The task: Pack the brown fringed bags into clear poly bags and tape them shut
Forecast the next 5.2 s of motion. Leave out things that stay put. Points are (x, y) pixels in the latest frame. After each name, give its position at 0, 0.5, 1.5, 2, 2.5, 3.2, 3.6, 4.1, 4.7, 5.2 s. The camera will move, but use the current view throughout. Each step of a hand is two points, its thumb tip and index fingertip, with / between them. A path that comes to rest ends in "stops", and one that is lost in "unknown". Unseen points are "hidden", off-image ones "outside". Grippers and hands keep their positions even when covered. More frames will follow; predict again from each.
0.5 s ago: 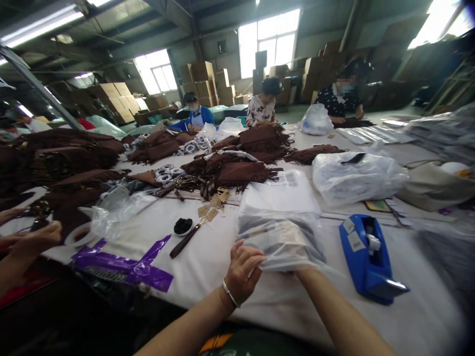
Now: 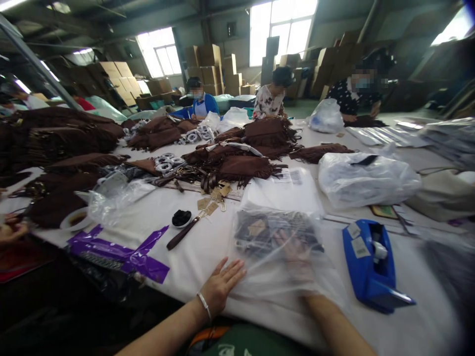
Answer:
clear poly bag: (281, 252) (281, 258) (276, 271) (283, 270) (283, 269) (277, 268) (277, 267) (283, 271) (281, 273) (274, 275)
strip of clear tape: hidden hidden hidden hidden hidden hidden (397, 288) (356, 294) (295, 255) (262, 246)
left hand: (226, 285)/(247, 271) (219, 285)/(248, 269) (226, 251)/(227, 259) (277, 267)/(273, 257) (278, 260)/(276, 259) (276, 258)/(275, 258) (276, 258)/(274, 258) (280, 261)/(276, 259) (280, 261)/(276, 259) (248, 253)/(243, 252)

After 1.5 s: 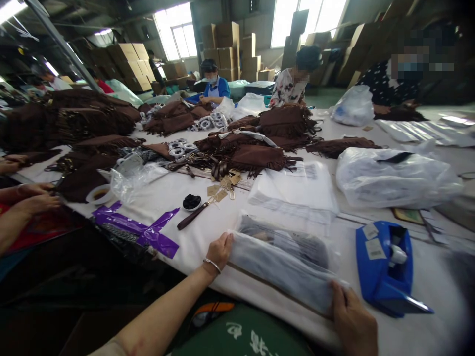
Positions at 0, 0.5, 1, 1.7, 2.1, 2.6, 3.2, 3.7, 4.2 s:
strip of clear tape: hidden hidden hidden hidden (411, 294) (364, 294) (301, 249) (269, 236) (255, 236)
left hand: (232, 237)/(232, 244) (282, 257)/(279, 247) (284, 252)/(281, 250) (281, 249)/(280, 249) (282, 249)/(280, 249) (285, 252)/(281, 250) (285, 252)/(282, 250) (253, 241)/(248, 240) (253, 243)/(250, 242)
right hand: (332, 291)/(332, 293) (332, 285)/(331, 284) (334, 282)/(333, 290) (429, 309)/(414, 300) (429, 302)/(439, 292) (352, 287)/(360, 262) (308, 246)/(311, 221) (287, 234)/(289, 242) (261, 237)/(267, 235)

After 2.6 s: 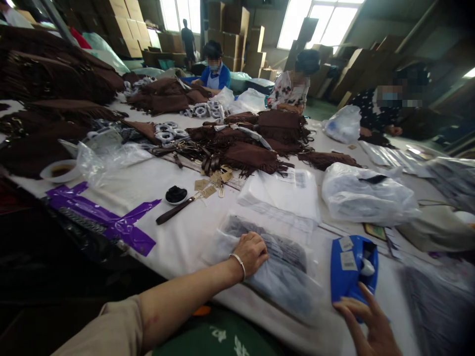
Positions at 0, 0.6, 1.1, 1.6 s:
clear poly bag: (270, 269) (267, 269) (261, 270) (257, 269)
strip of clear tape: (338, 305) (284, 256) (255, 241) (240, 239)
left hand: (269, 258)/(265, 256) (268, 258)/(265, 256) (238, 244)/(233, 242) (238, 246)/(235, 245)
right hand: (328, 298)/(337, 273) (291, 253)/(297, 229) (274, 241)/(274, 248) (246, 240)/(252, 238)

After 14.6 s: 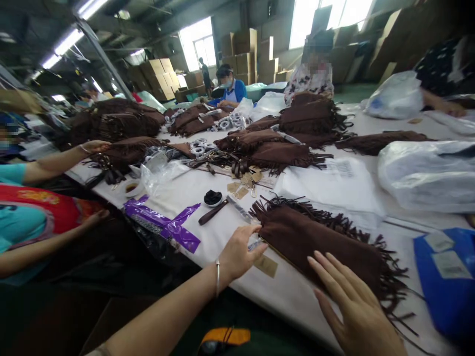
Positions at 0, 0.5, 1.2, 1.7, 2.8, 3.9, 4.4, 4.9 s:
brown fringed bag with tag: (327, 247) (322, 250) (323, 260) (326, 265) (335, 264) (325, 261) stops
plastic-wrapped strap with gold clasp: (239, 209) (239, 209) (239, 209) (239, 209) (268, 280) (262, 270) (277, 294) (289, 300)
left hand: (265, 245)/(264, 227) (270, 263)/(274, 262) (259, 267)/(255, 265) (271, 245)/(270, 249) (289, 287)/(290, 300) (268, 266)/(265, 268) (280, 293)/(281, 289) (306, 309)/(309, 286)

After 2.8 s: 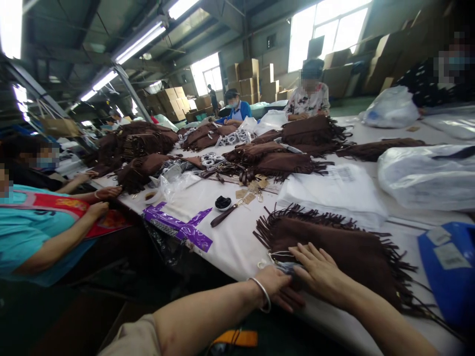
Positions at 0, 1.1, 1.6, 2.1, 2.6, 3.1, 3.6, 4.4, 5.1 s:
plastic-wrapped strap with gold clasp: (276, 267) (271, 259) (282, 268) (291, 265) (289, 274) (284, 275) (283, 276) (292, 276) (272, 277)
left hand: (297, 278)/(298, 291) (276, 259)/(274, 263) (287, 276)/(287, 273) (307, 280)/(310, 265) (298, 266)/(296, 279) (291, 275)/(298, 268) (296, 291)/(296, 296) (298, 290)/(295, 294) (288, 289)/(288, 301)
right hand: (297, 269)/(291, 250) (298, 300)/(287, 275) (293, 257)/(289, 249) (309, 272)/(308, 269) (311, 275)/(313, 290) (304, 275)/(301, 281) (305, 277)/(302, 286) (296, 278)/(297, 284) (290, 276)/(287, 281)

